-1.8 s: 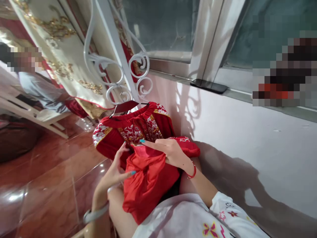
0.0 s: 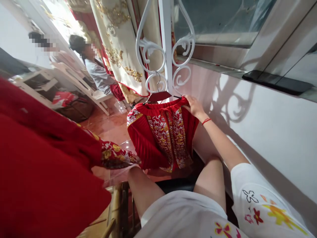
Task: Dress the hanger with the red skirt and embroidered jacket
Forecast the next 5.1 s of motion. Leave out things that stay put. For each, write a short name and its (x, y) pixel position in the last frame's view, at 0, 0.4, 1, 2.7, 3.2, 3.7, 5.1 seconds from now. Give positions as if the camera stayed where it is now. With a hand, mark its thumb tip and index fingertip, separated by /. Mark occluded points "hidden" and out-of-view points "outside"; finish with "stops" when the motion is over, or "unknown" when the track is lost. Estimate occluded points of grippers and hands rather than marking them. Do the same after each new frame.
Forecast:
red and gold embroidered jacket: hidden (93, 122) (133, 127) (124, 138) (139, 139) (151, 132) (165, 137)
red pleated skirt with embroidered panels: (163, 136) (165, 136) (169, 139) (178, 142) stops
right hand: (182, 105)/(181, 97) (183, 110)/(179, 105) (180, 113)/(176, 106) unknown

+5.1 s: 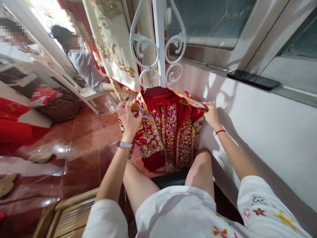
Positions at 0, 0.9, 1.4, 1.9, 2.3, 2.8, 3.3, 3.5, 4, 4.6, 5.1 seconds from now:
red and gold embroidered jacket: (158, 132) (153, 124) (153, 124) (152, 127) (154, 123) (159, 123) (158, 122) (161, 122) (159, 124) stops
left hand: (142, 114)/(138, 103) (192, 105)/(192, 108) unknown
right hand: (203, 108)/(199, 103) (210, 113)/(203, 105) (206, 122)/(201, 113) (195, 130)/(193, 121) (177, 132)/(178, 123) (167, 127)/(165, 120) (183, 95)/(181, 96) (185, 94)/(182, 94) (188, 129)/(189, 125) (170, 155)/(171, 154) (173, 163)/(173, 159)

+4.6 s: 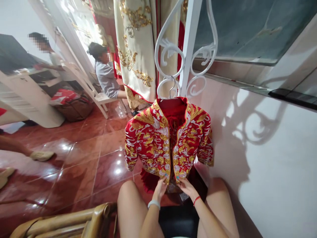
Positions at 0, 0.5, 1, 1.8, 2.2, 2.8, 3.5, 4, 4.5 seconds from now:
red and gold embroidered jacket: (169, 142) (170, 141) (169, 139) (170, 137) (170, 135) stops
left hand: (168, 177)/(167, 176) (173, 186)/(172, 183) (174, 190)/(172, 182) (175, 188)/(170, 180) (176, 190)/(173, 186) (177, 192)/(175, 190) (175, 189)/(174, 189) (175, 190)/(175, 191) (171, 188)/(166, 186)
right hand: (177, 180)/(179, 179) (182, 193)/(181, 187) (179, 194)/(179, 185) (177, 190)/(178, 183) (177, 190)/(179, 187) (178, 190)/(180, 189) (176, 190)/(177, 190) (174, 191)/(178, 196) (174, 180)/(177, 184)

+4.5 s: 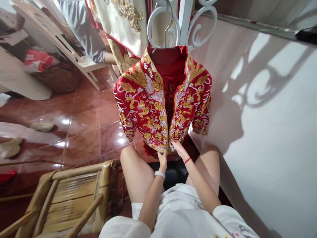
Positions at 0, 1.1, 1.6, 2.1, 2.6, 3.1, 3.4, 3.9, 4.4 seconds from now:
left hand: (166, 149)/(162, 148) (168, 139)/(160, 130) (168, 135)/(164, 127) (168, 119)/(162, 110) (167, 118)/(163, 109) (113, 87)/(120, 91) (106, 83)/(113, 88) (152, 130)/(152, 122) (143, 124)/(141, 119)
right hand: (168, 142)/(171, 145) (167, 136)/(169, 139) (168, 115)/(170, 120) (165, 116)/(168, 122) (167, 80)/(167, 85) (205, 75)/(203, 77) (213, 68)/(207, 72) (186, 122)/(180, 116) (185, 119)/(189, 108)

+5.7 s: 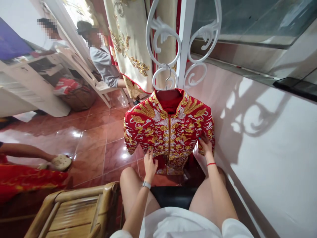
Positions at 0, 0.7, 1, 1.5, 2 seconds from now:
left hand: (155, 159)/(154, 149) (161, 137)/(168, 128) (168, 115)/(172, 109) (170, 117)/(171, 115) (158, 123)/(161, 120)
right hand: (198, 139)/(199, 137) (169, 117)/(172, 118) (169, 116)/(169, 117) (168, 119)/(170, 127) (175, 161)/(177, 166)

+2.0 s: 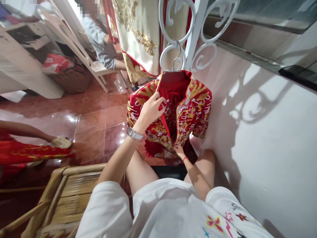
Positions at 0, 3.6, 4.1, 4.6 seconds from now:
red and gold embroidered jacket: (173, 114) (26, 225) stops
red pleated skirt with embroidered panels: (161, 149) (170, 124) stops
right hand: (173, 144)/(175, 148) (181, 125)/(177, 127) (178, 150)/(173, 142) (179, 139)/(179, 142)

